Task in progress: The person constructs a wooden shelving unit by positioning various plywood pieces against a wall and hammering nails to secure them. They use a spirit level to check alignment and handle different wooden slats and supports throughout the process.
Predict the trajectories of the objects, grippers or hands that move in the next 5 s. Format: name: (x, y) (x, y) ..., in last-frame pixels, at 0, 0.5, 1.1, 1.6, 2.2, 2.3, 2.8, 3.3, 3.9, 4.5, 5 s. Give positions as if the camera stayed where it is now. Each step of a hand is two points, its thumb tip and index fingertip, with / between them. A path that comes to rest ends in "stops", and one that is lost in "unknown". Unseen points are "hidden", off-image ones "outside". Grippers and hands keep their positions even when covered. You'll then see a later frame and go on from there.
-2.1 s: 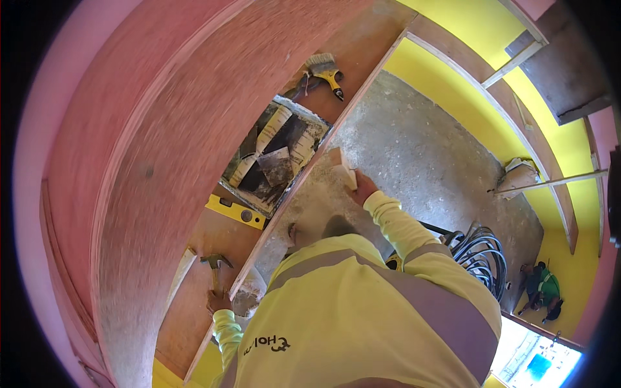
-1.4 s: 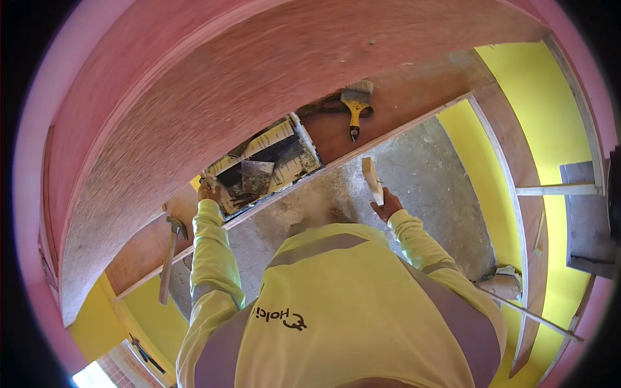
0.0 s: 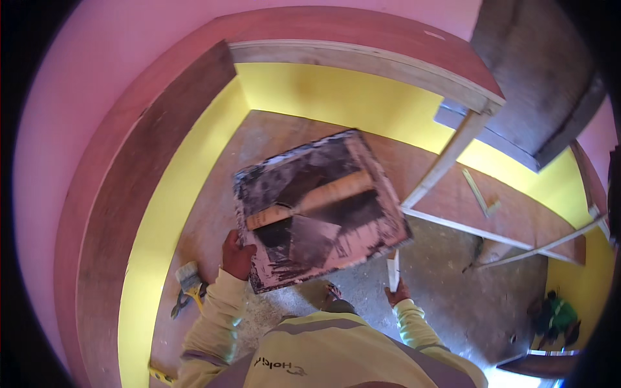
paint-crusted black tray with scrapers: (315, 210) (322, 212) (163, 346) stops
long pale wooden slat: (393, 272) (383, 263) (360, 249) (303, 242) (235, 271) (233, 270) (227, 273) (230, 286) (259, 299) (283, 335) (282, 339)
bent metal nail: hidden hidden hidden hidden (214, 278) (211, 278) (207, 279) (219, 293) hidden hidden hidden
left hand: (253, 247)/(251, 234) (233, 232)/(234, 220) (148, 322)/(154, 317) outside (255, 341)/(254, 326) (253, 340)/(251, 325) (251, 342)/(257, 325) (253, 344)/(255, 328) (247, 351)/(248, 336) (277, 337)/(278, 333) (267, 354)/(272, 344)
right hand: (385, 289)/(398, 279) (378, 270)/(382, 261) (365, 266)/(366, 258) (319, 248)/(314, 239) (244, 275)/(236, 265) (242, 277)/(235, 269) (239, 279)/(236, 271) (243, 287)/(234, 275) (275, 305)/(273, 287) (301, 324)/(294, 316) (303, 321)/(294, 314)

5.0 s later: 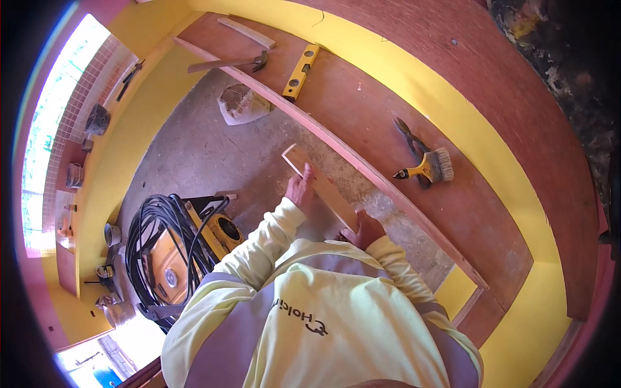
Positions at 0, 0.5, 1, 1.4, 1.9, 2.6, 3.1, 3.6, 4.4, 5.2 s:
long pale wooden slat: (325, 191) (336, 193) (326, 173) (325, 191) (321, 207) (321, 202) (324, 185) (319, 189) (325, 181) (293, 186)
yellow-handled paintbrush: (426, 168) (426, 168) (426, 168) (426, 168) (426, 168) (433, 157) stops
left hand: (308, 166)/(319, 173) (321, 162)/(322, 155) (338, 177)/(337, 171) (340, 191)/(333, 178) (328, 209)/(325, 198) (321, 207)/(322, 196) (331, 191)/(331, 179) (327, 195)/(326, 182) (333, 186)/(330, 178) (302, 188)/(299, 180)
right hand: (345, 230)/(358, 218) (359, 231)/(372, 216) (375, 261)/(384, 253) (388, 271)/(396, 265) (402, 216)/(412, 205) (405, 155)/(415, 145) (400, 203)/(409, 188) (400, 204)/(407, 188) (415, 215)/(423, 212) (425, 227)/(410, 226)

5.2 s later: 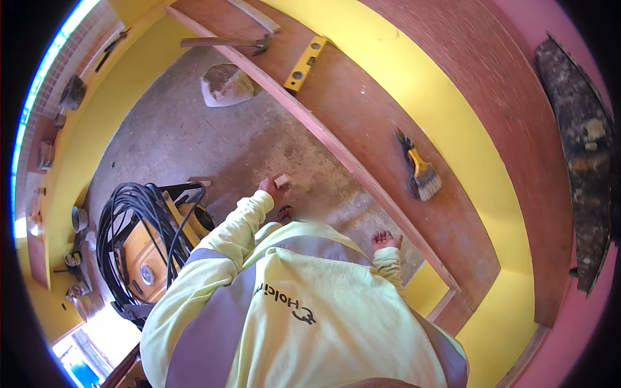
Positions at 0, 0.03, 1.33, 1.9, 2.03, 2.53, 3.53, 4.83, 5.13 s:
claw hammer with wooden handle: (228, 42) (228, 42) (228, 42) (228, 42) (228, 42) (228, 42) (228, 42) (217, 45) (235, 149)
long pale wooden slat: (281, 182) (280, 183) (299, 143) (298, 155) (301, 171) (322, 180) (312, 179) (311, 165) (309, 168)
left hand: (291, 186)/(288, 176) (289, 186)/(286, 176) (306, 146)/(301, 142) (300, 162)/(299, 151) (302, 174)/(304, 165) (321, 186)/(317, 175) (279, 197)/(277, 194) (212, 62)/(205, 61) (226, 172)/(222, 164)
right hand: (405, 232)/(392, 230) (404, 232)/(391, 228) (411, 222)/(407, 214) (372, 221)/(370, 223) (358, 213)/(362, 210) (326, 194)/(332, 175) (331, 181)/(321, 170) (318, 159)/(326, 168) (318, 153)/(323, 166)

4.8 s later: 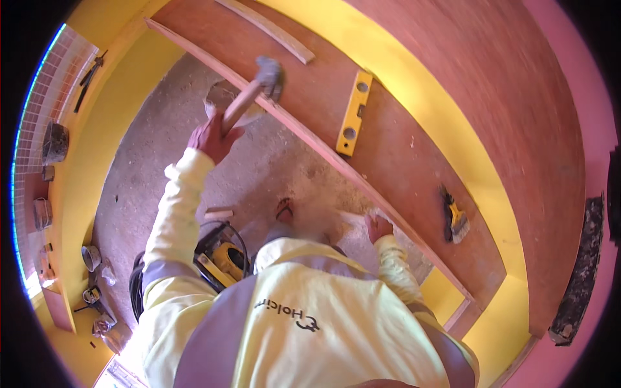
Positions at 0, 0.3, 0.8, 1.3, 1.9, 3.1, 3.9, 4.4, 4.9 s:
claw hammer with wooden handle: (243, 102) (284, 222) (335, 249) (336, 248) (344, 256) (346, 253) (299, 250) (302, 270) (310, 278)
long pale wooden slat: (357, 219) (357, 224) (361, 238) (373, 239) (379, 241) (380, 245) (435, 266) (451, 236) (451, 249)
bent metal nail: hidden hidden hidden hidden (380, 246) (384, 258) hidden hidden hidden
left hand: (241, 128)/(227, 122) (279, 248)/(271, 237) (327, 269)/(321, 259) (324, 268)/(318, 256) (319, 274)/(315, 266) (320, 256)/(324, 251) (271, 271)/(273, 261) (288, 300)/(283, 293) (293, 313)/(288, 305)
right hand: (366, 217)/(371, 219) (366, 211)/(367, 216) (365, 223)/(362, 229) (364, 222)/(365, 228) (390, 234)/(386, 243) (413, 255)/(407, 254) (427, 261)/(440, 251) (432, 213)/(441, 191) (411, 213)/(418, 200)

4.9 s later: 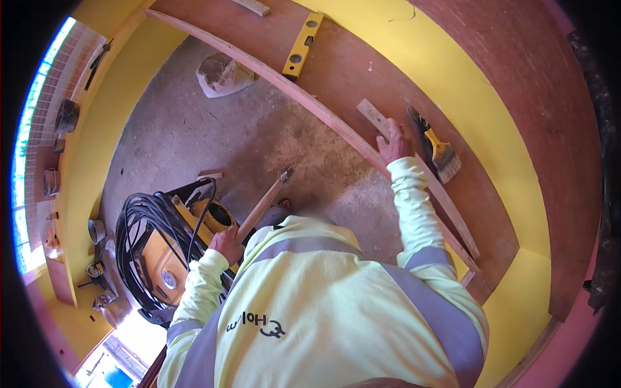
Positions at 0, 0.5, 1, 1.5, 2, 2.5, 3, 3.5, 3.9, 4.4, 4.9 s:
claw hammer with wooden handle: (261, 208) (275, 198) (243, 172) (293, 124) (295, 115) (268, 83) (314, 88) (349, 76) (341, 92) (340, 81) (333, 88)
bent metal nail: hidden (308, 161) (424, 94) (318, 192) (327, 195) (388, 100) outside outside outside outside outside
left hand: (241, 247)/(237, 238) (253, 233)/(248, 224) (254, 202)/(246, 189) (309, 193)/(304, 177) (317, 196)/(311, 183) (298, 148)/(289, 131) (329, 120)/(320, 92) (351, 97)/(343, 68) (352, 110)/(342, 81) (349, 96)/(342, 75) (347, 99)/(342, 73)
right hand: (378, 140)/(384, 125) (307, 157)/(307, 161) (436, 123)/(434, 106) (328, 199)/(326, 194) (343, 201)/(339, 194) (445, 124)/(444, 124) (480, 30)/(484, 25) (480, 30)/(483, 27) (480, 28)/(486, 23) (484, 29)/(489, 16) (485, 28)/(489, 16)

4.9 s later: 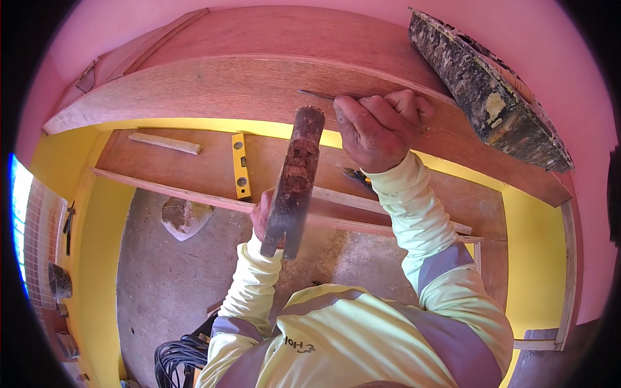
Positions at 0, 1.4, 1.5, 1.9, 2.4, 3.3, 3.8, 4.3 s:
claw hammer with wooden handle: (284, 199) (289, 176) (288, 170) (243, 263) (266, 304) (203, 264) (190, 217) (181, 226)
bent metal nail: (317, 94) (322, 94) (328, 94) hidden hidden hidden (261, 202) (153, 186)
left hand: (297, 201)/(285, 185) (291, 184)/(284, 175) (289, 183)/(279, 174) (255, 280)/(248, 276) (281, 322)/(275, 323) (205, 256)/(211, 261) (195, 208)/(199, 213) (185, 223)/(186, 224)
right hand: (349, 109)/(346, 104) (348, 109)/(347, 107) (347, 102)/(346, 102) (343, 141)/(345, 139) (315, 252)/(322, 253) (308, 249)/(305, 247) (255, 196)/(253, 196) (154, 186)/(154, 185)

